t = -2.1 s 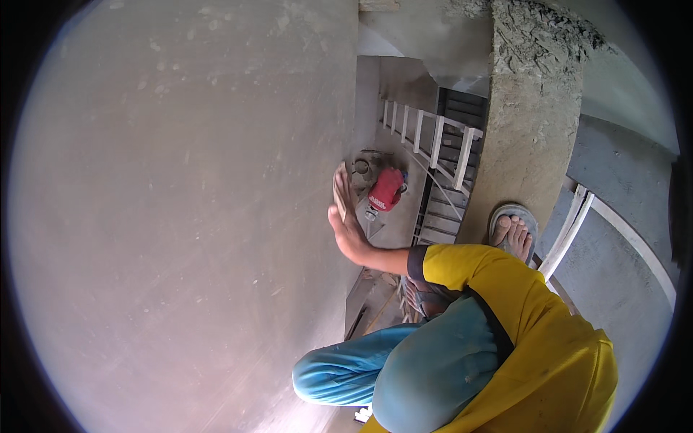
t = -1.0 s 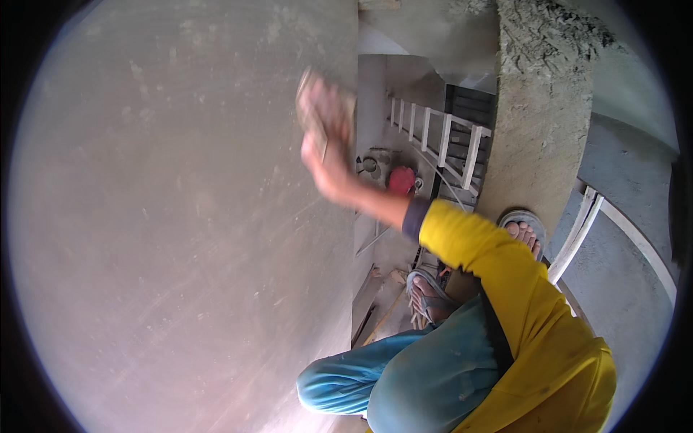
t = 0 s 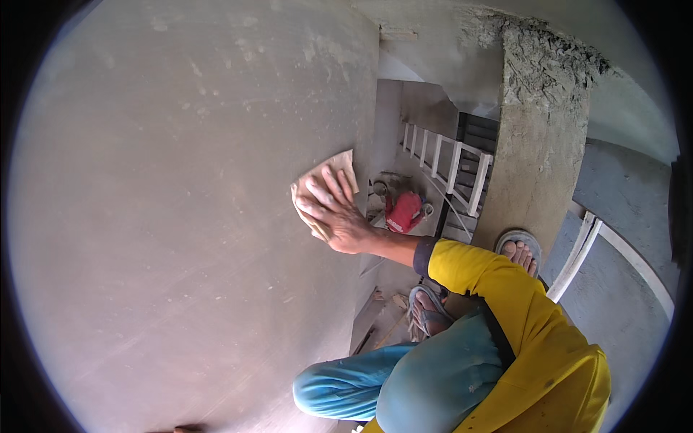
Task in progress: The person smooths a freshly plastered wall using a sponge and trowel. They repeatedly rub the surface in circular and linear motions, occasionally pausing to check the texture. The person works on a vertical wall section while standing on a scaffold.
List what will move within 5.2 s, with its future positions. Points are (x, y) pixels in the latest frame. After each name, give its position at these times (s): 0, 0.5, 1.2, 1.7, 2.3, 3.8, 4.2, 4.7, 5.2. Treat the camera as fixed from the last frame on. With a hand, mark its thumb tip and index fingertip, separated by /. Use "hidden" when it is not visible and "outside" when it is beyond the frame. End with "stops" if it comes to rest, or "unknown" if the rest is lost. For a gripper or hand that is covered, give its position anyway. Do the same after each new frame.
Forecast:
folded brown paper pad: (325, 193) (368, 73) (356, 65) (296, 109) (375, 95) (367, 34) (391, 41) (352, 19) (334, 10)
right hand: (320, 156)/(323, 116) (327, 80)/(335, 45) (325, 85)/(325, 53) (288, 133)/(286, 86) (366, 99)/(372, 81) (365, 51)/(354, 24) (383, 47)/(388, 32) (347, 45)/(341, 9) (329, 37)/outside

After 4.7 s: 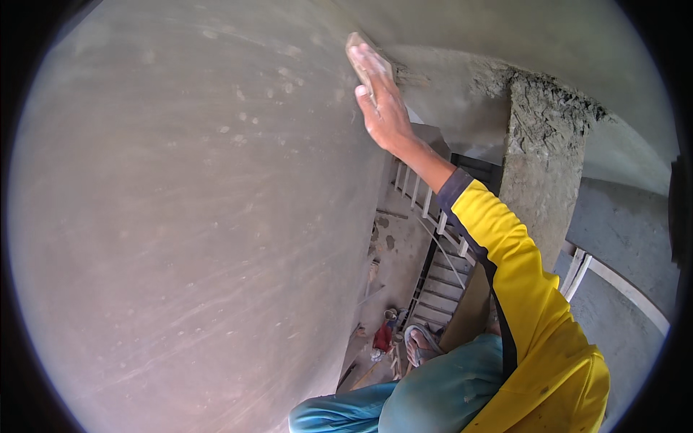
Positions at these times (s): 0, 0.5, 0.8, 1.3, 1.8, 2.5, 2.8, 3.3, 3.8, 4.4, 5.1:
folded brown paper pad: (369, 63) (355, 53) (344, 205) (342, 77) (259, 182) (205, 246) (273, 164) (286, 308) (244, 270) hidden hidden
right hand: (361, 89)/(359, 52) (347, 79)/(339, 39) (334, 225)/(322, 193) (295, 118)/(303, 65) (252, 246)/(216, 197) (220, 284)/(166, 288) (254, 213)/(234, 158) (289, 320)/(260, 334) (255, 290)/(216, 315) unknown

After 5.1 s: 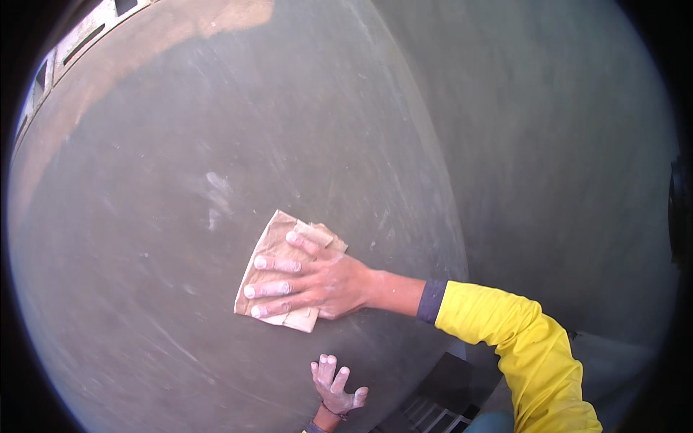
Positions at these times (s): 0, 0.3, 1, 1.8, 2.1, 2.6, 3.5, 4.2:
folded brown paper pad: (288, 271) (342, 117) (356, 53) (463, 114) (485, 112) (466, 199) (445, 98) (436, 47)
left hand: (367, 389)/(343, 367) (366, 390)/(341, 368) (298, 334)/(236, 308) (278, 333)/(214, 306) (273, 332)/(208, 306) unknown
right hand: (297, 286)/(253, 291) (313, 145)/(305, 104) (313, 90)/(295, 43) (434, 112)/(444, 83) (452, 119)/(456, 87) (447, 215)/(454, 187) (437, 120)/(429, 96) (425, 69)/(422, 43)

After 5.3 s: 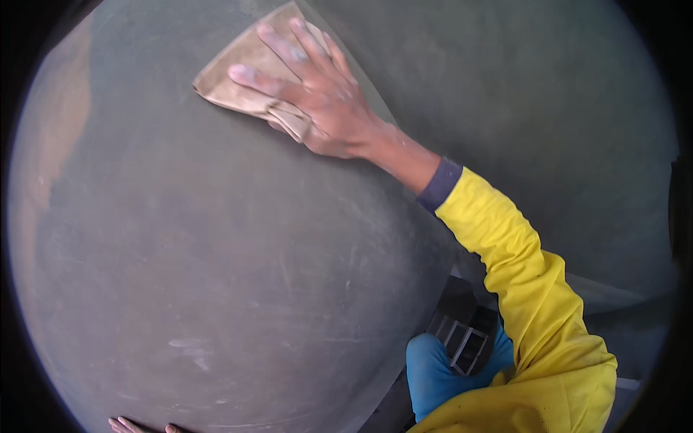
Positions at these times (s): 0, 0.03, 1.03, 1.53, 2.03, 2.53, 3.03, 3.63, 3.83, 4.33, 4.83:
folded brown paper pad: (270, 73) (316, 122) (398, 219) (438, 267) (443, 280) (421, 315) (429, 312) (410, 355) (420, 333) (414, 346) (397, 370)
right hand: (280, 123)/(254, 80) (318, 165)/(296, 127) (388, 255)/(386, 222) (427, 273)/(437, 260) (439, 284)/(444, 275) (417, 323)/(418, 326) (417, 327)/(418, 330) (404, 353)/(407, 353) (409, 342)/(415, 337) (409, 347)/(416, 340) (384, 374)/(395, 360)

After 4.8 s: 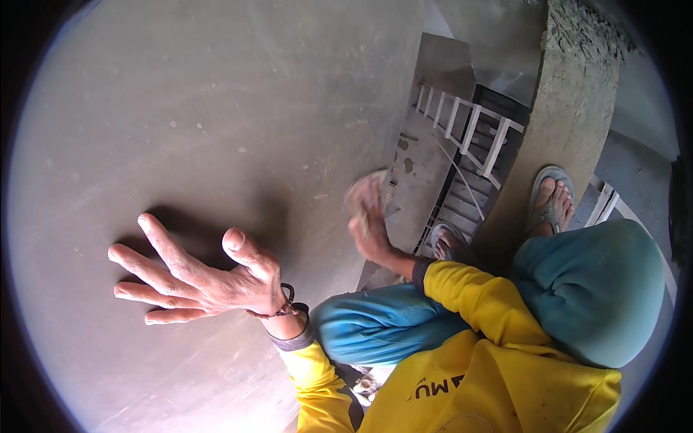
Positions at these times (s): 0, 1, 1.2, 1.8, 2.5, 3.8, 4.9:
folded brown paper pad: (367, 195) (346, 208) (327, 127) (242, 238) (328, 177) (367, 92) (361, 92)
left hand: (225, 228)/(141, 210) (223, 229)/(147, 187) (230, 281)/(144, 230) (195, 374)/(108, 327) (184, 374)/(107, 322) (335, 271)/(344, 245) (364, 265)/(355, 243)
right hand: (346, 208)/(359, 175) (330, 218)/(326, 191) (301, 185)/(298, 142) (258, 251)/(225, 245) (313, 225)/(291, 219) (342, 110)/(357, 66) (334, 113)/(357, 66)

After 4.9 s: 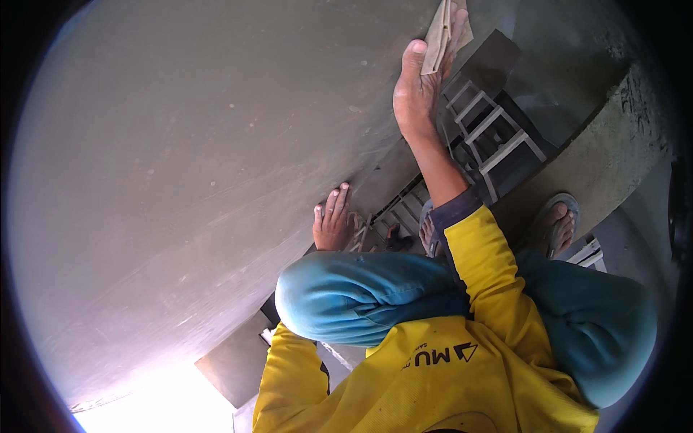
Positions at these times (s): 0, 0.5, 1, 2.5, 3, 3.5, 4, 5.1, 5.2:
left hand: (346, 214)/(348, 188) (362, 202)/(365, 173) (358, 202)/(356, 173) (360, 211)/(341, 195) (333, 201)/(319, 195) (336, 200)/(325, 193) (324, 202)/(327, 197) stops
right hand: (412, 36)/(449, 9) (418, 45)/(450, 10) (396, 47)/(433, 18) (410, 48)/(445, 17) (415, 40)/(453, 6) unknown

